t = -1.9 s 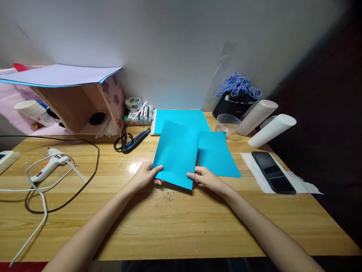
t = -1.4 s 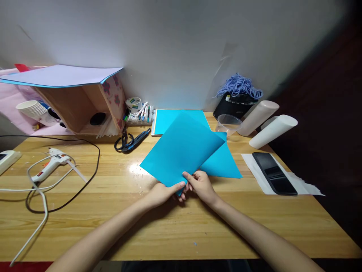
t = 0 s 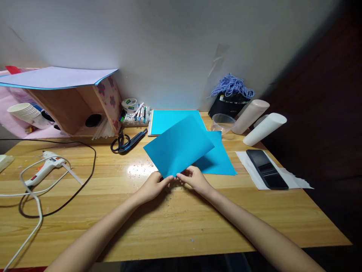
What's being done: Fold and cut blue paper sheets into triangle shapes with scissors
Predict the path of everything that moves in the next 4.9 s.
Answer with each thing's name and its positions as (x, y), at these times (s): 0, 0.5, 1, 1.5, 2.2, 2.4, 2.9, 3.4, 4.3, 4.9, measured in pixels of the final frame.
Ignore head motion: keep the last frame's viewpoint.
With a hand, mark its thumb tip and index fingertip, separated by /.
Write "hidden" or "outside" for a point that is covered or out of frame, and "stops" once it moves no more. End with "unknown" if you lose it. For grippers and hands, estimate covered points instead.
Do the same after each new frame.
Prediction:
blue paper sheet: (178, 147) (178, 149) (176, 145) (181, 149) (169, 152) (174, 148) (178, 147) (178, 149) (174, 163) (174, 163)
left hand: (174, 177)/(170, 188) (170, 175)/(170, 181) (167, 173)/(164, 183) (165, 175)/(165, 177) (164, 171)/(165, 179) (157, 165)/(156, 169) (149, 158)/(148, 160) (147, 155)/(148, 160) (156, 161)/(151, 151) (153, 168)/(155, 155)
right hand: (177, 174)/(177, 176) (186, 164)/(188, 171) (211, 148)/(212, 150) (201, 158)/(207, 162) (182, 167)/(189, 175) (185, 164)/(195, 173) (190, 161)/(202, 166) (189, 163)/(192, 168) (192, 169)/(192, 172) (185, 174)/(191, 179)

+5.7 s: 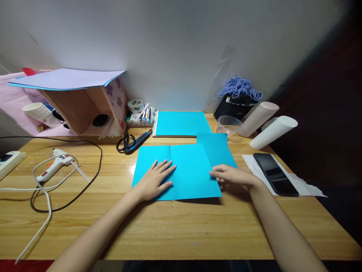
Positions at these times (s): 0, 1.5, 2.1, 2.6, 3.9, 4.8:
blue paper sheet: (178, 172) (179, 174) (178, 175) (182, 172) (191, 165) (204, 163)
left hand: (173, 183)/(177, 166) (169, 155)/(171, 147) (168, 156)/(171, 147) (168, 154)/(168, 149) (177, 162)/(177, 149) unknown
right hand: (210, 173)/(216, 177) (202, 160)/(209, 167) (204, 162)/(210, 169) (205, 160)/(215, 166) (211, 164)/(224, 168) (216, 166)/(226, 169)

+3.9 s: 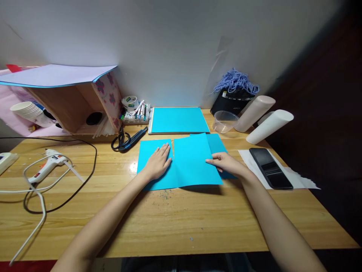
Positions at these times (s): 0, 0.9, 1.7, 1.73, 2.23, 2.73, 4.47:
blue paper sheet: (187, 162) (199, 159) (200, 161) (200, 161) (207, 158) (178, 165) (226, 164)
torn half of blue paper: hidden hidden hidden hidden (161, 157) (150, 156) hidden
blue paper half sheet: (218, 147) (218, 147) (218, 147) (218, 147) (218, 147) (218, 147) (204, 178)
right hand: (206, 160)/(219, 164) (211, 162)/(221, 165) (214, 176)/(226, 179) (214, 176)/(227, 179) (217, 166)/(217, 163) (195, 181)/(198, 178) (225, 151)/(227, 150)

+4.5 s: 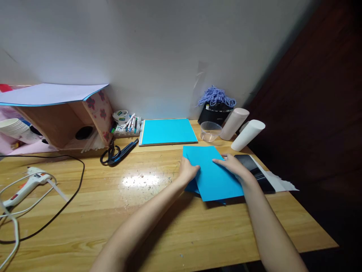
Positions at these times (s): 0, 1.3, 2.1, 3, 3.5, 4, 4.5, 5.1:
blue paper sheet: (214, 173) (212, 147) (201, 155) (154, 176) (161, 187) (161, 182) (156, 179) (156, 180)
right hand: (212, 160)/(214, 158) (220, 147)/(219, 146) (209, 152)/(209, 146) (184, 152)/(184, 151) (200, 132)/(199, 133) (188, 134)/(188, 135) (173, 143)/(174, 145) (173, 144)/(173, 146)

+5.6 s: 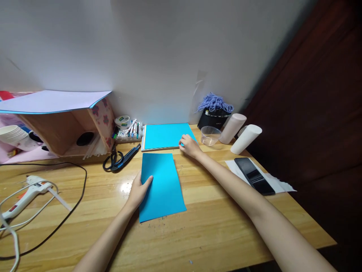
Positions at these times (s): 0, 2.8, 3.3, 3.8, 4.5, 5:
blue paper sheet: (162, 187) (132, 201) stops
dark blue utility knife: (126, 159) (125, 160) (122, 158) (124, 157) (129, 148) (125, 149)
left hand: (152, 176)/(150, 169) (120, 172)/(120, 166) (122, 171)/(118, 167) (125, 169)/(126, 168) (131, 171)/(124, 158) (129, 172)/(121, 160)

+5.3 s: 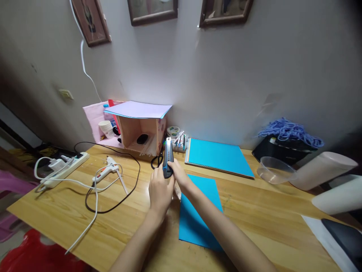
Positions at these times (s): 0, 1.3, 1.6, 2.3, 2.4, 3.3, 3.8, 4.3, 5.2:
dark blue utility knife: (168, 158) hidden (113, 144) (101, 147) stops
white hot glue gun: (108, 169) (108, 169) (108, 169) (108, 169) (104, 171) (99, 176) (99, 176) (103, 174) outside
white power cable: (96, 190) (96, 190) (96, 190) (96, 190) (89, 210) (109, 213) (95, 237) outside outside
right hand: (168, 161)/(168, 163) (139, 157)/(137, 163) (139, 164)/(136, 168) (127, 196)/(126, 194) (125, 197)/(126, 195) (124, 199)/(122, 196) (92, 247)/(101, 231) outside outside/(49, 271)

